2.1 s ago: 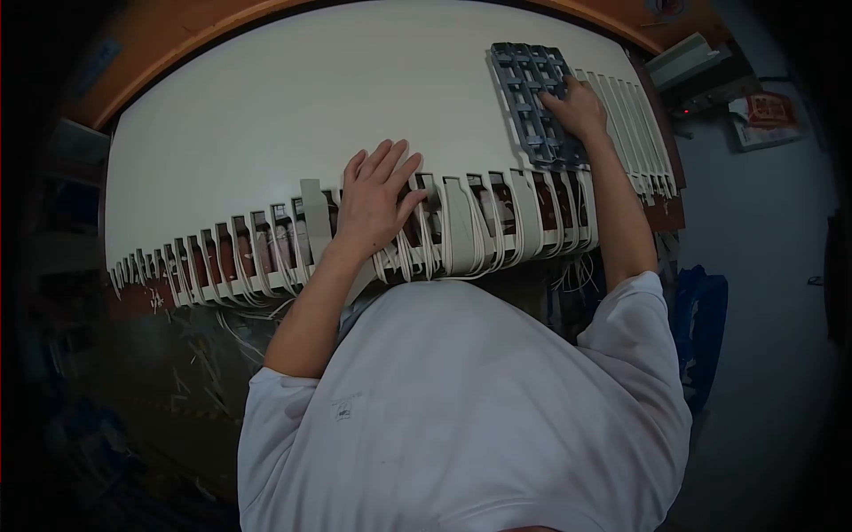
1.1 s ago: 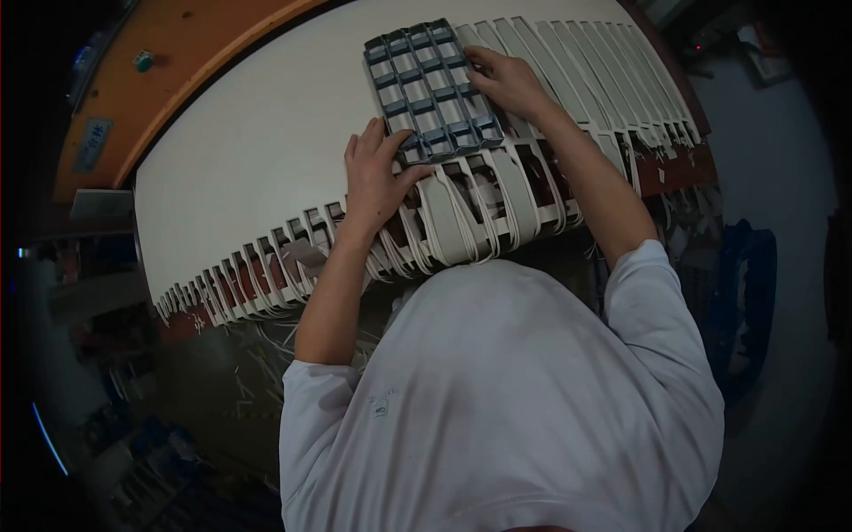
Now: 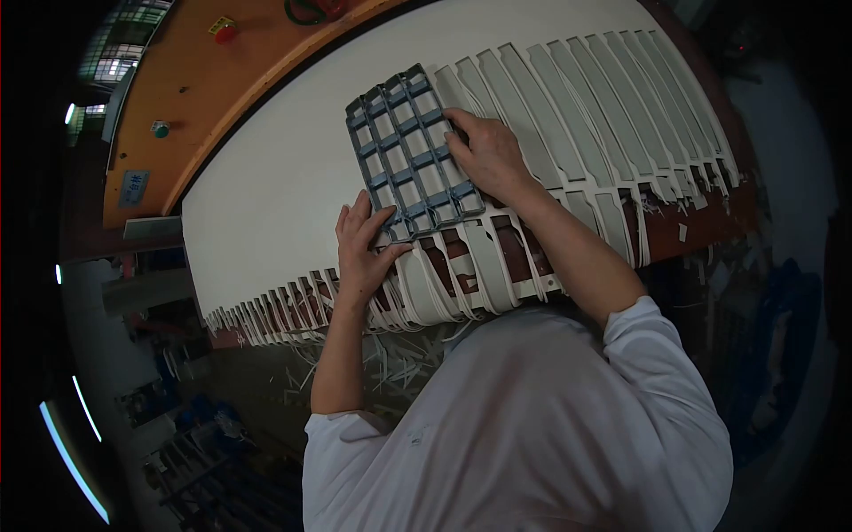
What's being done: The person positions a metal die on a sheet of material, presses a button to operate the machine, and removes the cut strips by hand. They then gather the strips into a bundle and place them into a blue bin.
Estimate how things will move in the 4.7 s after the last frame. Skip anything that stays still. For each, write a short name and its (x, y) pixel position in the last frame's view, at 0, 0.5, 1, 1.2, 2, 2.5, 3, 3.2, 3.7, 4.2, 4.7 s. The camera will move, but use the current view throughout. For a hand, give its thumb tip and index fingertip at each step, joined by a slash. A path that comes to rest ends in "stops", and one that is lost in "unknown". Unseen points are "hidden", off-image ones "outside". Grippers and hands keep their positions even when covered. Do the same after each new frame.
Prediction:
large off-white sheet of material: (399, 186) (399, 186) (399, 186) (399, 186) (399, 186) (370, 173) (369, 182) (377, 186) (375, 207) (364, 216) (380, 209)
left hand: (408, 249)/(390, 209) (407, 248)/(390, 208) (407, 245)/(390, 208) (406, 243)/(389, 206) (408, 244)/(391, 211) (396, 294)/(363, 270) (395, 321)/(369, 315) stops
right hand: (450, 134)/(449, 115) (493, 215)/(486, 183) (491, 221)/(479, 187) (492, 222)/(481, 188) (511, 263)/(515, 257) (515, 261)/(517, 258) (514, 268)/(520, 264) (514, 274)/(520, 270) (531, 261)/(544, 231) (510, 258)/(522, 239) (493, 284)/(512, 264)

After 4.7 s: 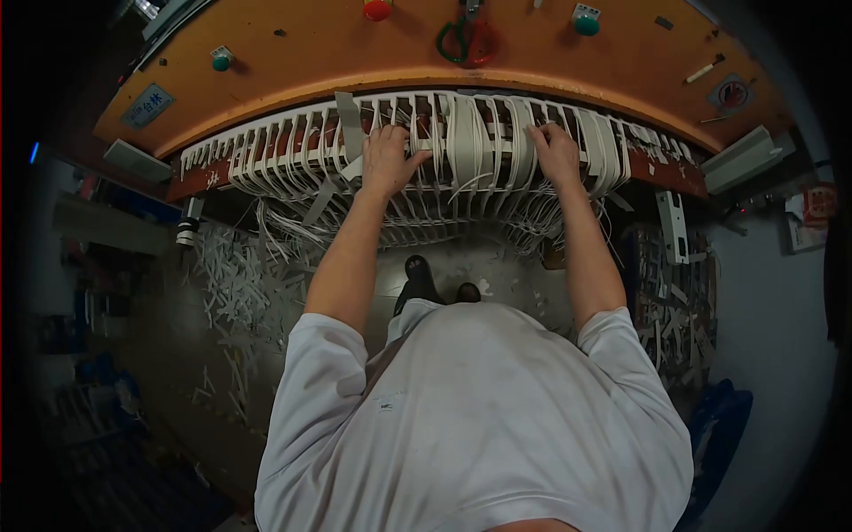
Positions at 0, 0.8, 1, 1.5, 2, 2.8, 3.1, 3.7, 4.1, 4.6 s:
blue-gray metal grid cutting die: (484, 74) (484, 74) (484, 74) (484, 74) (486, 90) (510, 43) (556, 75) (520, 60) (513, 64) (511, 64)
bundle of cut off-white strips: hidden hidden hidden hidden hidden hidden (530, 48) (516, 31) (507, 20) (497, 9)
large off-white sheet of material: (426, 113) (400, 93) (404, 100) (421, 108) (439, 97) stops
left hand: (425, 153)/(406, 137) (329, 164)/(304, 147) (285, 134)/(274, 119) (411, 43)/(415, 39) (455, 34)/(457, 29) (456, 35)/(457, 28) (457, 33)/(454, 25) (523, 17)/(533, 22) (517, 20)/(526, 24) (515, 23)/(527, 25)
right hand: (529, 128)/(538, 134) (532, 127)/(541, 135) (535, 127)/(542, 134) (539, 128)/(542, 132) (455, 36)/(464, 31) outside outside/(575, 14) outside (545, 19)/(532, 23) (551, 18)/(532, 22)

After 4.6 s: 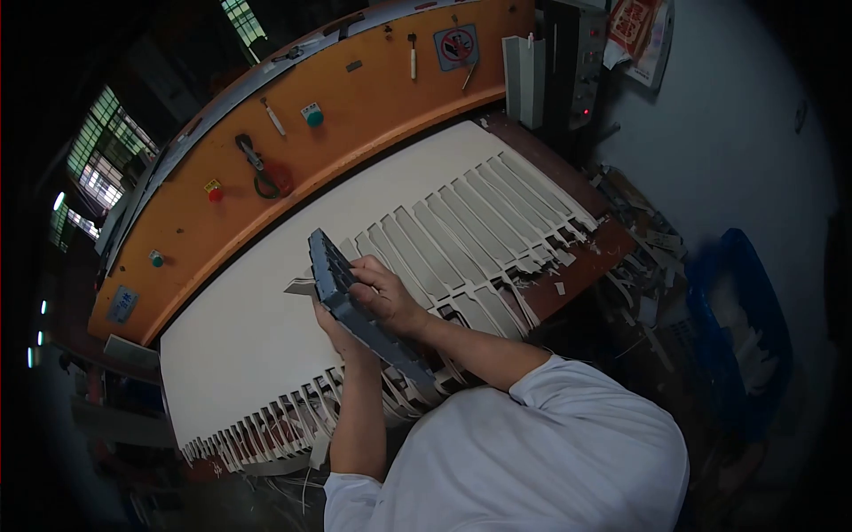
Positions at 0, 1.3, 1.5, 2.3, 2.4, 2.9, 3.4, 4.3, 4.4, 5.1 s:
blue-gray metal grid cutting die: (359, 313) (377, 291) (388, 284) (379, 289) (377, 291) (379, 291) (376, 292) (373, 280) (380, 284) (415, 289)
bundle of cut off-white strips: (304, 286) (325, 304) (306, 336) (328, 314) (328, 311) (326, 317) (292, 364) (297, 365) (249, 391) (316, 378)
left hand: (330, 289)/(343, 273) (330, 298)/(332, 287) (305, 324)/(310, 315) (335, 319)/(338, 293) (329, 312)/(336, 292) (331, 307)/(335, 301) (259, 338)/(280, 334) (291, 351)/(299, 344) (229, 370)/(239, 361) (270, 361)/(293, 349)
right hand: (353, 292)/(343, 278) (355, 290)/(346, 301) (361, 283)/(355, 285) (347, 330)/(350, 288) (340, 335)/(346, 294) (346, 330)/(347, 315) (342, 313)/(347, 286) (327, 312)/(334, 308) (315, 290)/(331, 289) (342, 407)/(337, 364)

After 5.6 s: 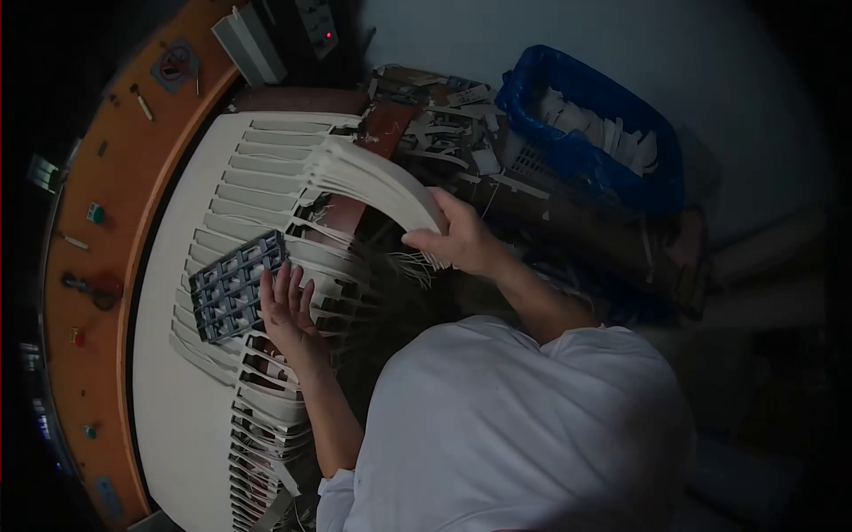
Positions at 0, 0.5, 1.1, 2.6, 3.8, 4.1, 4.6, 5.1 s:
blue-gray metal grid cutting die: (240, 286) (240, 286) (240, 286) (201, 355) (193, 398) stops
bundle of cut off-white strips: (389, 186) (564, 97) hidden hidden hidden hidden hidden hidden
left hand: (263, 300)/(266, 269) (312, 307)/(282, 299) (347, 403)/(324, 380) (245, 462)/(222, 454) (231, 440)/(206, 432) stops
right hand: (406, 239)/(407, 199) (549, 90)/(573, 89) (268, 268)/(261, 257) (189, 364)/(174, 317) (196, 382)/(184, 365) (195, 386)/(184, 369) (195, 382)/(184, 368) (180, 354)/(170, 349)

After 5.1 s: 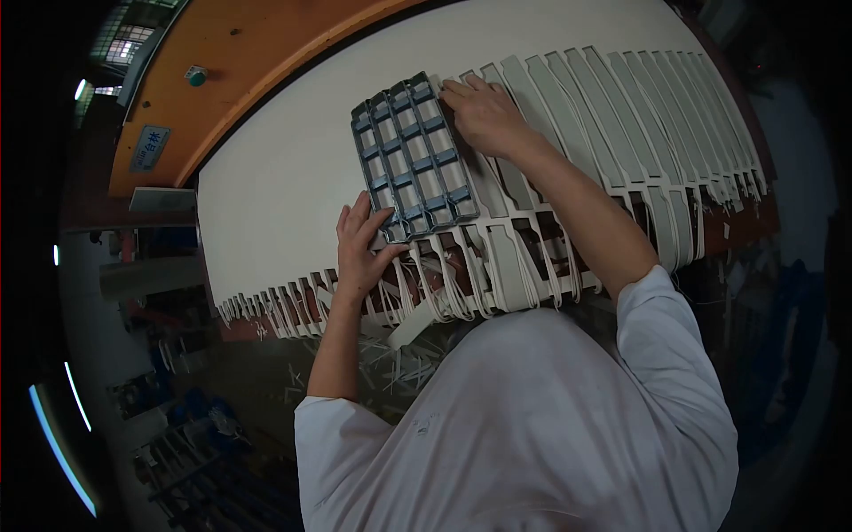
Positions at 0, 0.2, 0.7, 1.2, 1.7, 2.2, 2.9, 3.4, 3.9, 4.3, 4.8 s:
large off-white sheet of material: (419, 173) (419, 173) (419, 173) (419, 173) (419, 173) (419, 173) (419, 173) (419, 173) (419, 173) (419, 173) (408, 188)
left hand: (406, 249)/(388, 211) (404, 249)/(387, 209) (401, 247)/(389, 209) (404, 248)/(387, 209) (404, 246)/(388, 209) (404, 245)/(388, 209) (406, 250)/(391, 212) (405, 245)/(388, 209) (402, 243)/(389, 209) (403, 244)/(389, 208) (398, 280)/(367, 250)
right hand: (460, 112)/(449, 94) (465, 123)/(455, 106) (481, 205)/(475, 171) (482, 207)/(473, 173) (484, 206)/(472, 174) (506, 222)/(495, 190) (501, 231)/(485, 196) (499, 230)/(486, 197) (524, 256)/(530, 229) (549, 257)/(553, 255) (547, 256)/(552, 257)

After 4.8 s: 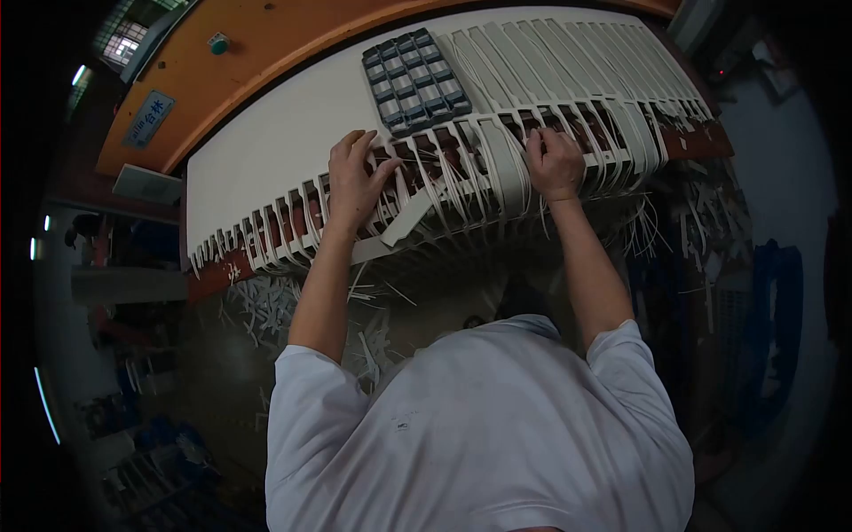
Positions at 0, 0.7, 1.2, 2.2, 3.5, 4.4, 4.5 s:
large off-white sheet of material: (406, 109) (403, 136) (429, 149) (427, 171) (367, 124) stops
left hand: (397, 162)/(372, 132) (415, 219)/(392, 202) (416, 219)/(392, 204) (413, 216)/(391, 200) (351, 136)/(350, 128) (374, 46)/(376, 36) (374, 43)/(374, 34)
right hand: (532, 134)/(536, 138) (531, 139)/(536, 141) (532, 147)/(536, 142) (525, 161)/(534, 145) (528, 147)/(535, 147) (374, 59)/(385, 48) (373, 58)/(386, 47)

